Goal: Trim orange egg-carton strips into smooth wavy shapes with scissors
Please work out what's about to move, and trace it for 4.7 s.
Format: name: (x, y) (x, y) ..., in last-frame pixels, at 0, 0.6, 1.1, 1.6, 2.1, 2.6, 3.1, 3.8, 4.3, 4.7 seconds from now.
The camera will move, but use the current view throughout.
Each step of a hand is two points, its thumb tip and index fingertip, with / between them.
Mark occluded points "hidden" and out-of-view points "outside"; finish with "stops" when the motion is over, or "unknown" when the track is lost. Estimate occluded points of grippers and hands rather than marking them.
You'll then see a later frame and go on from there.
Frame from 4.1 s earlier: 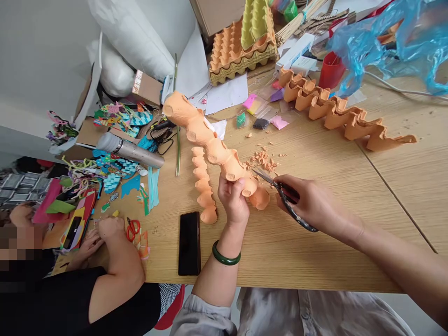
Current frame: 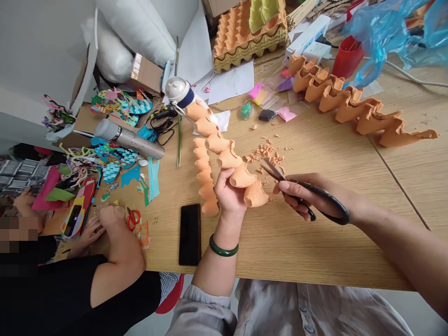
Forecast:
orange egg-carton strip: (224, 152) (225, 152) (238, 157) (254, 166) (258, 168) (257, 169) (255, 163) (260, 165) (252, 160) (250, 155)
black-handled scissors: (298, 187) (294, 198) (293, 183) (285, 176) (285, 180) (285, 182) (286, 178) (290, 185) (298, 179) (294, 181)
left hand: (232, 166)/(236, 158) (235, 169)/(235, 158) (241, 163)/(249, 159) (243, 160)/(267, 160) (248, 162)/(274, 162) (249, 161)/(273, 164) (245, 161)/(271, 158) (252, 163)/(272, 159) (244, 160)/(263, 152) (256, 165)/(263, 155)
right hand: (274, 189)/(287, 201) (269, 195)/(276, 210) (276, 186)/(281, 176) (288, 179)/(282, 164) (289, 181)/(281, 170) (283, 182)/(280, 175) (284, 180)/(279, 168) (283, 180)/(288, 187) (277, 187)/(285, 189) (277, 186)/(288, 172)

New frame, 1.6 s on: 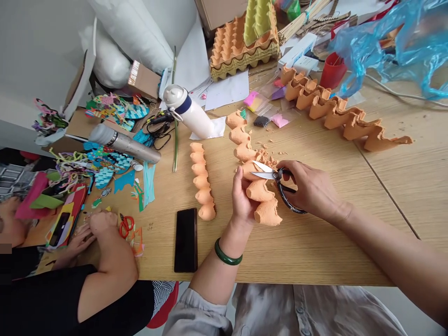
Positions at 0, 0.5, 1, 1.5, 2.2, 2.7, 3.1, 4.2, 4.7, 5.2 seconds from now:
orange egg-carton strip: (250, 170) (253, 171) (253, 173) (251, 167) (255, 169) (248, 164) (245, 159) (250, 160) (251, 157) (248, 156)
black-handled scissors: (279, 179) (280, 183) (279, 185) (281, 181) (285, 187) (291, 182) (288, 184) (289, 184) (304, 178) (298, 188)
left hand: (239, 164)/(262, 163) (244, 165)/(269, 165) (244, 165)/(268, 168) (241, 165)/(266, 162) (247, 166)/(267, 162) (240, 164)/(258, 156) (251, 169)/(258, 159) (256, 169)/(262, 161) (245, 164)/(260, 158) (250, 166)/(257, 164)
right hand: (282, 182)/(277, 168) (283, 184)/(275, 173) (278, 185)/(275, 178) (279, 183)/(274, 172) (277, 183)/(283, 190) (271, 190)/(280, 191) (272, 189)/(282, 176) (270, 188)/(285, 187) (283, 185)/(302, 193) (275, 192)/(283, 195)

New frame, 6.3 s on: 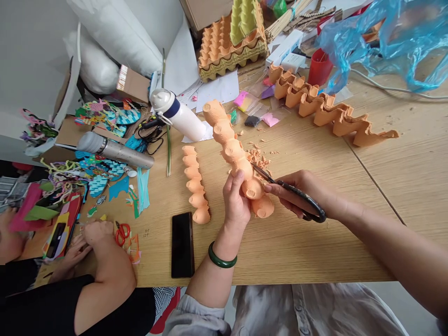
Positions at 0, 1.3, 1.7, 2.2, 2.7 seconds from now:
orange egg-carton strip: (238, 161) (240, 165) (240, 164) (242, 161) (247, 163)
black-handled scissors: (286, 189) (277, 195) (278, 193) (294, 181) (299, 185)
left hand: (240, 168)/(248, 162) (246, 170)/(255, 164) (245, 170)/(252, 162) (238, 171)/(245, 171) (244, 179)/(246, 180)
right hand: (260, 192)/(289, 205) (258, 193)/(275, 194) (259, 189)/(276, 200) (271, 180)/(279, 194) (273, 193)/(305, 198)

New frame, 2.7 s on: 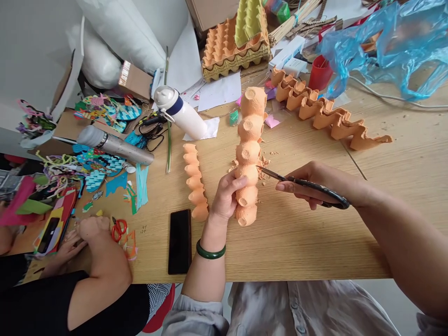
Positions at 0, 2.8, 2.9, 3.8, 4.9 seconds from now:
orange egg-carton strip: (249, 161) (246, 173) (240, 170) stops
black-handled scissors: (298, 184) (291, 185) (290, 185) (285, 189) (279, 191)
left hand: (245, 177)/(247, 178) (239, 169)/(259, 168) (234, 167)/(250, 167) (243, 169)/(244, 160) (246, 171)/(244, 161)
right hand: (273, 191)/(303, 197) (281, 197)/(276, 191) unknown

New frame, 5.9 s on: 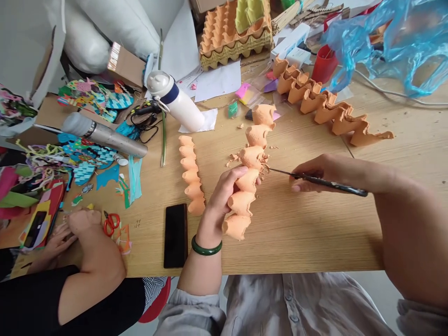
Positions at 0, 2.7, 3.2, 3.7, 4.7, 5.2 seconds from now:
orange egg-carton strip: (250, 169) hidden hidden (269, 193) (265, 183) (226, 159)
black-handled scissors: (311, 180) hidden hidden (321, 191) (308, 184) (303, 181)

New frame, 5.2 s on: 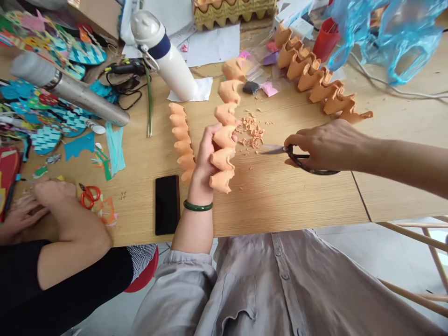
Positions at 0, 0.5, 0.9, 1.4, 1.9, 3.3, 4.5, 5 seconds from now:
orange egg-carton strip: (225, 126) (217, 123) (218, 124) (224, 126) (233, 126) (250, 142) (254, 145) (246, 140)
black-handled scissors: (294, 155) (269, 164) (269, 186) (279, 182) (274, 133) (271, 150) (271, 150) (275, 146)
left hand: (220, 119)/(235, 126) (210, 117)/(229, 120) (213, 120)/(229, 116) (218, 122)/(233, 118) (229, 126)/(241, 122) (241, 128)/(257, 139) (248, 131)/(263, 142) (238, 131)/(257, 132)
right hand: (289, 160)/(289, 148) (273, 165)/(272, 160) (269, 180)/(264, 173) (280, 175)/(275, 170) (262, 134)/(265, 140) (271, 151)/(263, 145) (270, 147)/(265, 140) (265, 148)/(263, 141)

